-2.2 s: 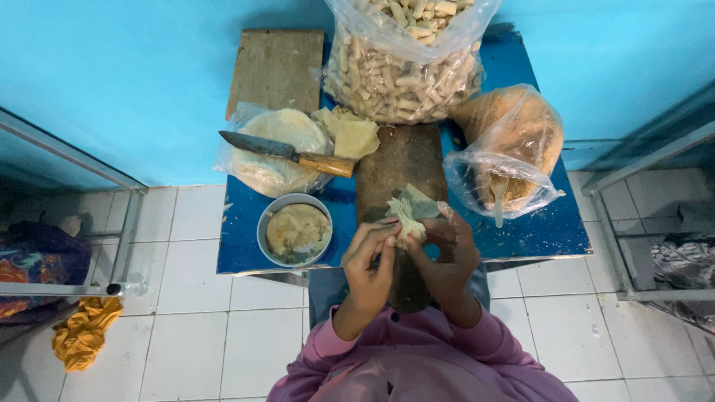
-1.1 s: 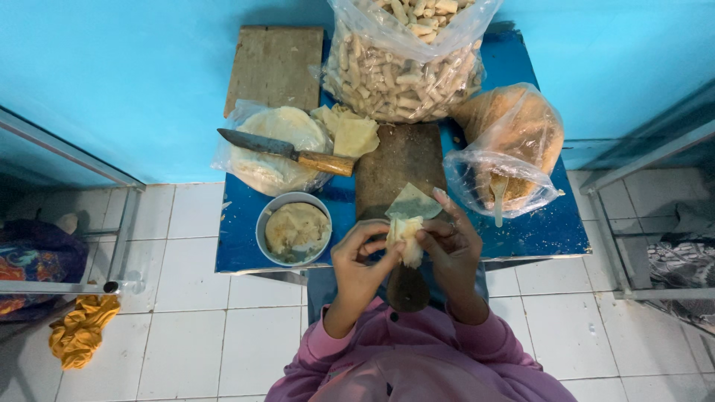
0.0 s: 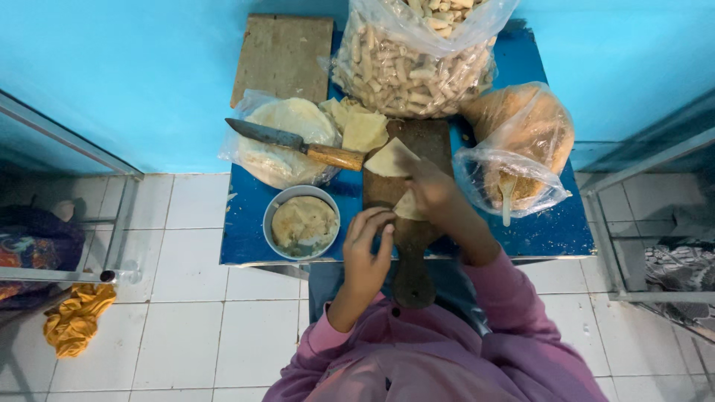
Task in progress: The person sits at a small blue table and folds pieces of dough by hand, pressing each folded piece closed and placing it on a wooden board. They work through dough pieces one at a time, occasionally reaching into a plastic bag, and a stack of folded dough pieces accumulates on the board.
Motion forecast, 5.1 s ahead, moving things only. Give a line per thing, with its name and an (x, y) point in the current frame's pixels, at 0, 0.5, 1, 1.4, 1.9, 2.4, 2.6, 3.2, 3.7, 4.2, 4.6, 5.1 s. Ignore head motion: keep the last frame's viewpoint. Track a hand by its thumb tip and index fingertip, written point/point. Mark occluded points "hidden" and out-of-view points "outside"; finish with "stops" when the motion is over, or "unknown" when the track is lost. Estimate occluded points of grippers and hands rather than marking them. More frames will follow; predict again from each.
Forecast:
small plastic spoon: (507, 197) (507, 197) (507, 197) (507, 197) (507, 197) (507, 197) (503, 194) (526, 194) (521, 193) (477, 212) (429, 223) (519, 195)
thin triangular dough wrapper: (408, 207) (425, 202) (425, 204) (418, 212) (407, 213) (421, 214) (435, 200) (429, 206) (417, 210) (417, 210) (421, 209) (424, 210)
left hand: (389, 225)/(391, 215) (409, 210)/(389, 193) (407, 207)/(396, 189) (398, 220)/(394, 190) (398, 220)/(384, 185) (405, 212)/(402, 184) (433, 197)/(434, 176) (414, 199)/(412, 184) (396, 215)/(386, 184) (398, 219)/(387, 187) (400, 214)/(392, 188) (415, 220)/(414, 214)
right hand: (407, 184)/(404, 161) (340, 256)/(323, 236) (326, 250)/(323, 242) (428, 210)/(416, 193) (417, 216)/(413, 199) (483, 221)/(515, 199) (491, 206)/(510, 192) (537, 201)/(549, 195) (534, 201)/(543, 196) (513, 216)/(521, 213) (453, 253)/(451, 250) (519, 205)/(532, 193)

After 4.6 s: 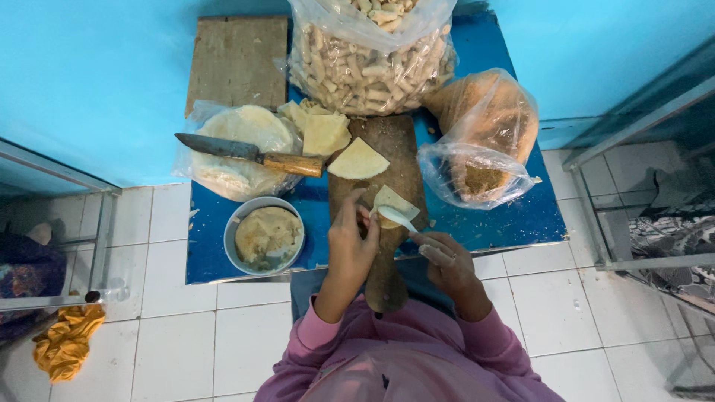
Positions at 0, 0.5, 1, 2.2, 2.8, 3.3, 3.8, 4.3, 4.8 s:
small plastic spoon: (402, 221) (490, 184) (495, 193) stops
left hand: (374, 213)/(363, 188) (389, 219)/(388, 213) (383, 225)/(388, 212) (385, 225)/(389, 213) (384, 233)/(396, 217) (387, 228)/(393, 215) (383, 224)/(390, 213) (384, 214)/(388, 208) (382, 213)/(387, 207)
right hand: (431, 247)/(428, 246) (493, 194)/(505, 181) (411, 212)/(430, 185) (406, 218)/(436, 185) (404, 216)/(440, 191) (408, 226)/(419, 193) (401, 220)/(407, 186) (400, 217)/(401, 194) (398, 212)/(402, 179)

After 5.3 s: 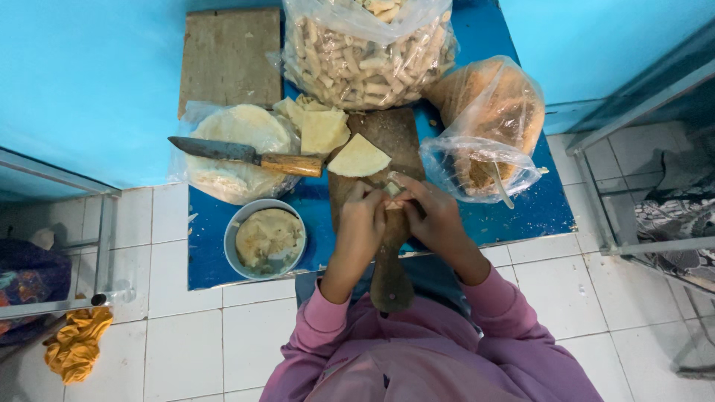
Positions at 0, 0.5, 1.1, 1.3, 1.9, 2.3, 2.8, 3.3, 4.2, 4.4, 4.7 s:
thin triangular dough wrapper: (391, 191) (388, 190) (386, 193) (392, 210) hidden hidden hidden hidden hidden hidden hidden
thin triangular dough wrapper: hidden hidden hidden hidden hidden hidden (398, 193) (367, 211) (399, 208) (394, 208) (376, 212)
left hand: (382, 204)/(387, 199) (382, 198)/(383, 193) (392, 201)/(381, 173) (390, 203)/(376, 175) (364, 172)/(366, 167) (369, 156)/(364, 158) (388, 208)/(383, 204) (349, 219)/(348, 216) (398, 219)/(394, 206) (387, 217)/(366, 190) (378, 225)/(369, 205)
right hand: (403, 203)/(398, 173) (398, 198)/(394, 170) (399, 196)/(406, 154) (398, 212)/(392, 165) (476, 135)/(495, 86) (480, 201)/(506, 179) (399, 219)/(412, 177) (389, 186)/(381, 156) (314, 259)/(310, 253) (311, 256)/(299, 242) (385, 215)/(365, 199)

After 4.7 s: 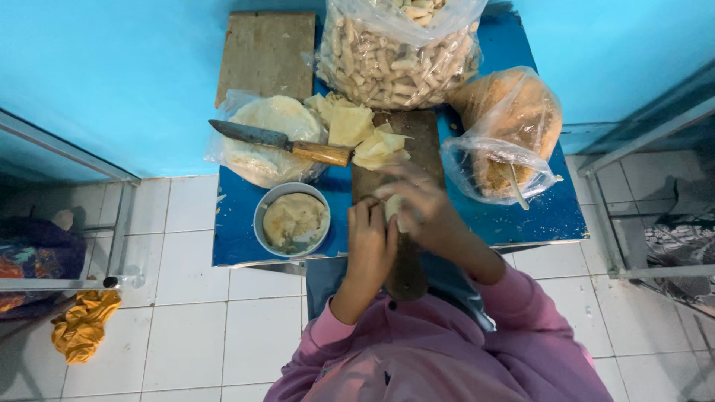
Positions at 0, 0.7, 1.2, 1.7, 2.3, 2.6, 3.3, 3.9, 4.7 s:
small plastic spoon: (516, 188) (516, 188) (516, 188) (527, 180) (524, 190) (423, 203) (516, 182) (490, 190) (490, 190)
thin triangular dough wrapper: (393, 208) (402, 214) (415, 212) (405, 197) (394, 201) (395, 201) (401, 199) (397, 200) (393, 199)
left hand: (393, 221)/(386, 201) (391, 218)/(384, 210) (401, 202)/(397, 198) (389, 192)/(386, 186) (376, 210)/(366, 189) (377, 214)/(367, 191) (393, 213)/(390, 203) (390, 217)/(392, 205) (391, 218)/(390, 209)
right hand: (402, 210)/(384, 193) (415, 219)/(394, 206) (502, 206)/(529, 183) (523, 187)/(540, 172) (535, 198)/(556, 187) (450, 205)/(461, 190) (531, 194)/(543, 184) (412, 208)/(434, 174) (408, 225)/(404, 197)

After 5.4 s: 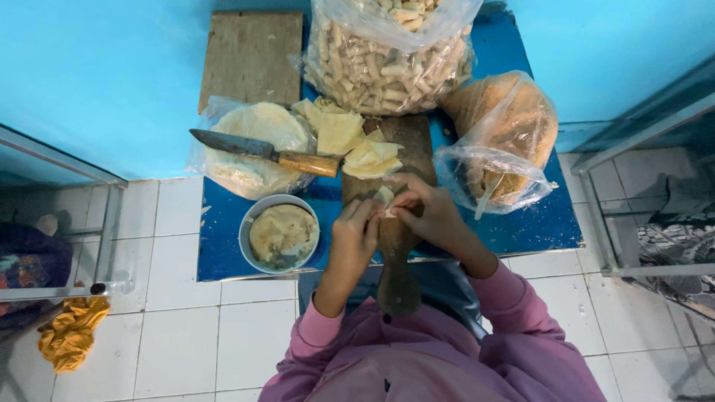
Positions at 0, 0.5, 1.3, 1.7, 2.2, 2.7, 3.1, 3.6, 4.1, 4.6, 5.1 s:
thin triangular dough wrapper: (384, 201) (382, 200) (384, 197) (381, 195) (378, 194) (375, 177) (388, 204) outside hidden hidden hidden
thin triangular dough wrapper: hidden hidden hidden hidden hidden hidden hidden hidden (385, 188) (399, 195) (411, 200)
left hand: (377, 215)/(379, 207) (376, 220)/(380, 212) (374, 215)/(379, 207) (374, 211)/(377, 207) (374, 212)/(376, 202) (374, 191)/(368, 162) (398, 212)/(376, 171) (390, 209)/(371, 180) (387, 204)/(356, 171) (396, 232)/(402, 214) (398, 220)/(400, 201)
right hand: (397, 211)/(391, 179) (395, 223)/(395, 203) (396, 208)/(386, 176) (393, 211)/(383, 187) (390, 207)/(380, 181) (387, 196)/(380, 165) (401, 211)/(391, 167) (414, 131)/(439, 64) (396, 172)/(387, 133) (380, 227)/(359, 201) (329, 243)/(323, 242)

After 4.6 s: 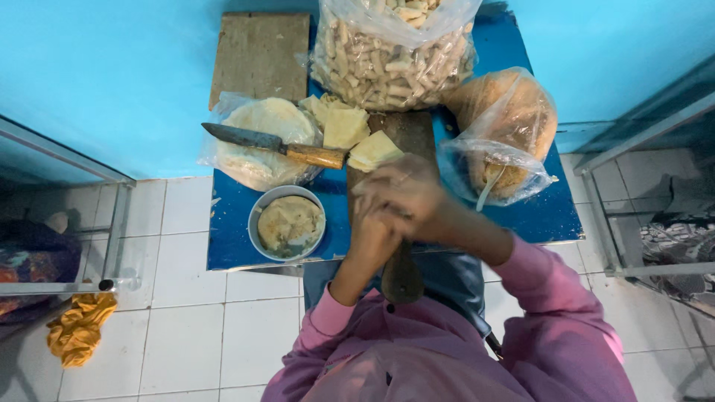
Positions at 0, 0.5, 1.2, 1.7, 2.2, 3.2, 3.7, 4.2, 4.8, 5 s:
small plastic spoon: (487, 190) (487, 190) (487, 190) (487, 190) (487, 190) (518, 183) (518, 192) (417, 209) (506, 179) (495, 178)
thin triangular dough wrapper: (403, 189) (414, 195) (401, 204) (398, 205) (400, 207) stops
left hand: (400, 226)/(405, 208) (401, 215)/(404, 196) (384, 218)/(388, 208) (383, 219)/(388, 210) (376, 217)/(377, 207) (380, 213)/(376, 203) (380, 217)/(377, 207) (380, 214)/(378, 205) (387, 218)/(392, 208) (388, 222)/(395, 209)
right hand: (384, 219)/(363, 193) (334, 236)/(328, 234) (418, 207)/(396, 192) (409, 205)/(396, 193) (468, 214)/(492, 179) (526, 188)/(544, 170) (545, 201)/(561, 184) (445, 224)/(451, 213) (500, 203)/(519, 183) (434, 218)/(446, 197)

